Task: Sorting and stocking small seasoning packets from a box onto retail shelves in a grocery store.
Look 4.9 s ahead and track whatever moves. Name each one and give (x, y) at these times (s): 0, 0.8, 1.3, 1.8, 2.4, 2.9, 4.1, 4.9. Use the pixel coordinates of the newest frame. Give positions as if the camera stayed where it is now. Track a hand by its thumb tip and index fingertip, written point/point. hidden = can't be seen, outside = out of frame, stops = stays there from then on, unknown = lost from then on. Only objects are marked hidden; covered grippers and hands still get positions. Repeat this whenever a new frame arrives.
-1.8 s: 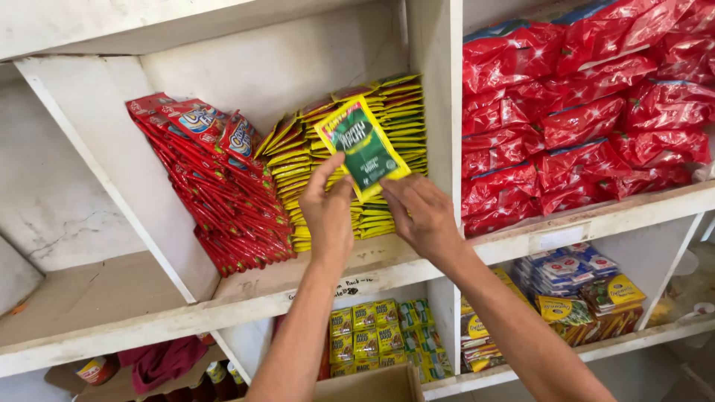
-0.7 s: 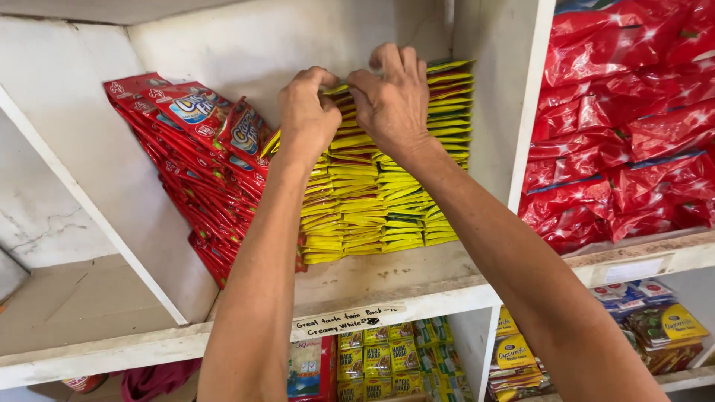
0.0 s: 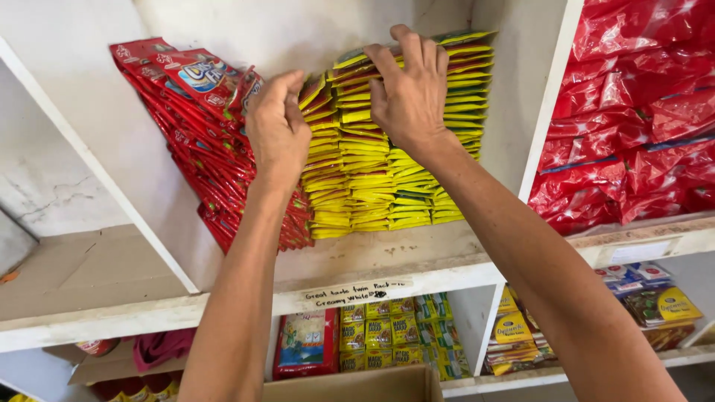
left hand: (290, 97)/(297, 74) outside/(257, 399) outside outside outside outside outside outside
right hand: (377, 84)/(371, 49) (371, 373)/(373, 365) (361, 392)/(364, 371) outside/(350, 391) outside outside outside/(387, 383) outside

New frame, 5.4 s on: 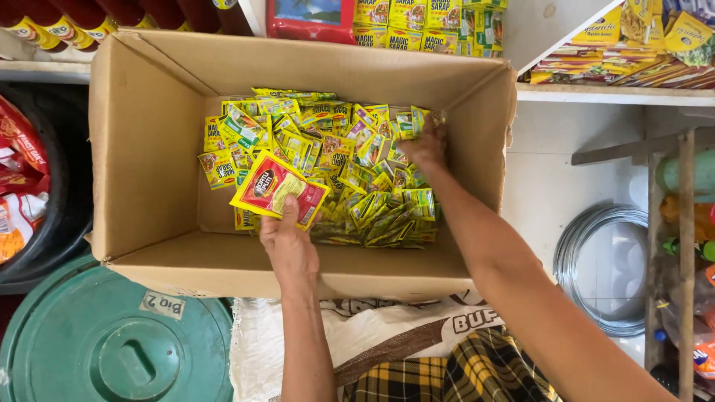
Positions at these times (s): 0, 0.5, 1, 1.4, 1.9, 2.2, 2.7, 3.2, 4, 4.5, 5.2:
red and yellow Datu Puti sachet: (279, 191) (282, 189) (287, 188) (295, 188) (327, 187) (371, 177) (410, 179) (436, 169) (674, 42) hidden hidden
left hand: (287, 196)/(282, 188) (288, 199)/(284, 192) (290, 199)/(286, 188) (299, 203)/(295, 188) (326, 204)/(322, 180) (346, 201)/(350, 168) (372, 176)/(389, 145) (401, 161)/(418, 128) (582, 107)/(537, 11) outside unknown
right hand: (402, 135)/(435, 105) (390, 134)/(410, 126) (330, 199)/(344, 184) (348, 178)/(343, 171) (361, 201)/(360, 190) (400, 196)/(401, 194) (441, 234)/(439, 210) (481, 208)/(464, 201) (654, 156)/outside outside unknown

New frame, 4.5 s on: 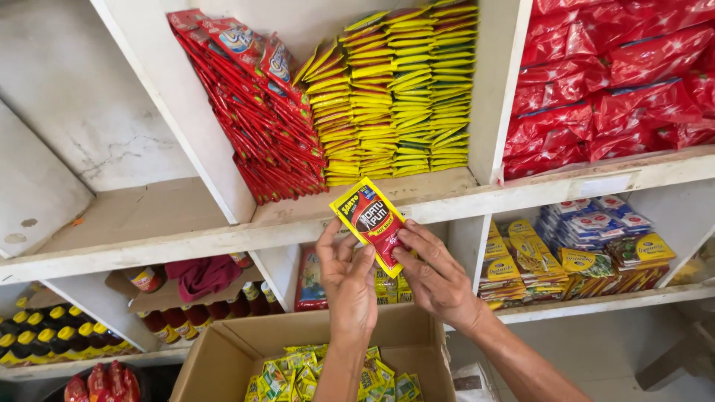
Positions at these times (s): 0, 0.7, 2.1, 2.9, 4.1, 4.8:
red and yellow Datu Puti sachet: (373, 226) (395, 142) (404, 27) (410, 25) hidden hidden
left hand: (371, 247)/(342, 218) (401, 186)/(388, 149) (396, 74)/(379, 30) (385, 115)/(372, 67) (325, 356)/(297, 334) outside/(351, 401)
right hand: (402, 264)/(395, 249) (424, 177)/(408, 163) (421, 48)/(403, 18) (388, 88)/(411, 40) (394, 332)/(388, 312) (353, 344)/(363, 347)

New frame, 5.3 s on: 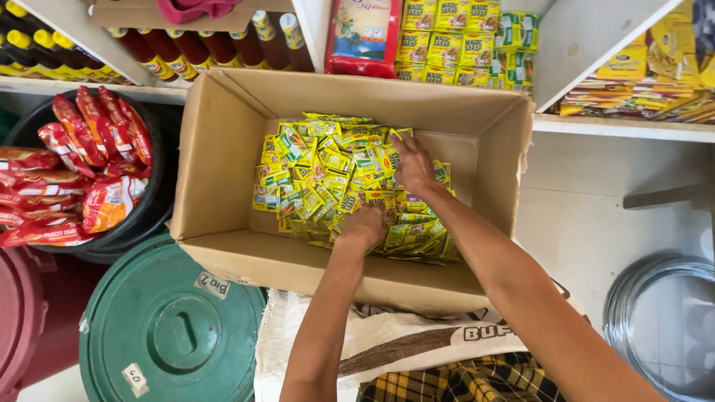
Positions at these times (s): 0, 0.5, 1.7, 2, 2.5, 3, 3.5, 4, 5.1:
yellow Magic Sarap packet: hidden hidden hidden hidden (380, 172) (413, 139) (404, 170) (399, 178) (396, 165)
bunch of yellow seasoning packets: hidden hidden hidden hidden (347, 161) (332, 183) (332, 186) (343, 186) (347, 190)
left hand: (376, 225)/(378, 214) (374, 221)/(377, 211) (379, 217)/(378, 200) (380, 208)/(369, 186) (347, 166)/(345, 153) (330, 179)/(318, 167) (329, 190)/(314, 186) (340, 184)/(324, 177) (345, 193)/(341, 180)
right hand: (402, 168)/(393, 135) (400, 180)/(401, 155) (367, 153)/(358, 142) (382, 144)/(369, 130) (383, 160)/(372, 157) (418, 147)/(416, 133) (410, 174)/(405, 160) (406, 179)/(401, 173) (406, 170)/(404, 159)

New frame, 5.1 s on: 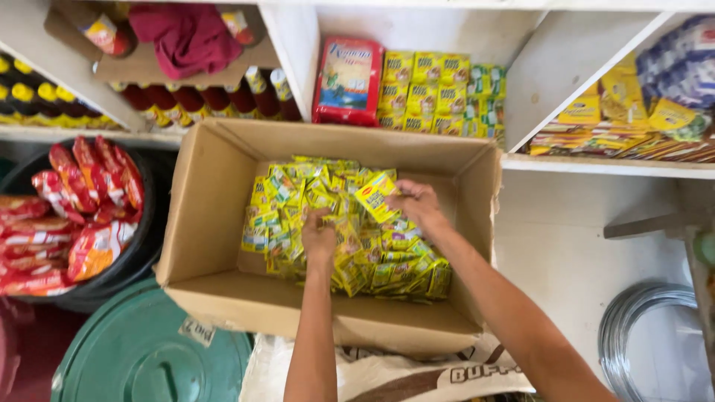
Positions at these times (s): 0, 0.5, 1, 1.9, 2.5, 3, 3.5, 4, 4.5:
yellow Magic Sarap packet: (379, 197) (370, 189) (452, 134) (420, 107) (402, 121) (396, 134) (412, 102) (412, 139) (396, 144)
left hand: (333, 223)/(330, 212) (361, 204)/(356, 196) (398, 151)/(397, 117) (405, 154)/(397, 145) (403, 154)/(395, 144) (404, 153)/(395, 142) (403, 148)/(394, 136) (388, 148)/(391, 133) (389, 156)/(392, 138)
right hand: (388, 200)/(386, 191) (384, 195)/(392, 175) (448, 159)/(465, 136) (428, 105)/(422, 100) (405, 119)/(402, 113) (400, 132)/(394, 130) (406, 101)/(406, 99) (422, 142)/(415, 133) (401, 144)/(393, 131)

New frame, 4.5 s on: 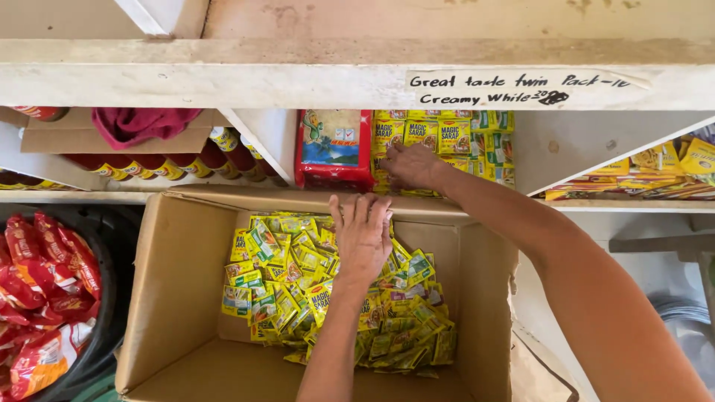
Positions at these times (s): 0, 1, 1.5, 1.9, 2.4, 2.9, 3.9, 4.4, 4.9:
yellow Magic Sarap packet: (389, 176) (417, 169) stops
green and yellow Knorr packet: hidden hidden hidden hidden (364, 252) (352, 232) (375, 196) (514, 128) (495, 149)
left hand: (385, 217)/(387, 198) (378, 208)/(386, 185) (346, 212)/(348, 208) (346, 244)/(346, 233) (352, 252)/(351, 247) (347, 237)/(343, 223) (356, 212)/(357, 209) (406, 226)/(403, 197) (507, 205)/(502, 192)
right hand: (394, 180)/(385, 164) (412, 228)/(415, 226) (382, 255)/(382, 242) (408, 253)/(408, 250) (383, 254)/(371, 232) (368, 230)/(361, 217) (382, 212)/(385, 175) (519, 143)/(525, 122) (505, 158)/(514, 145)

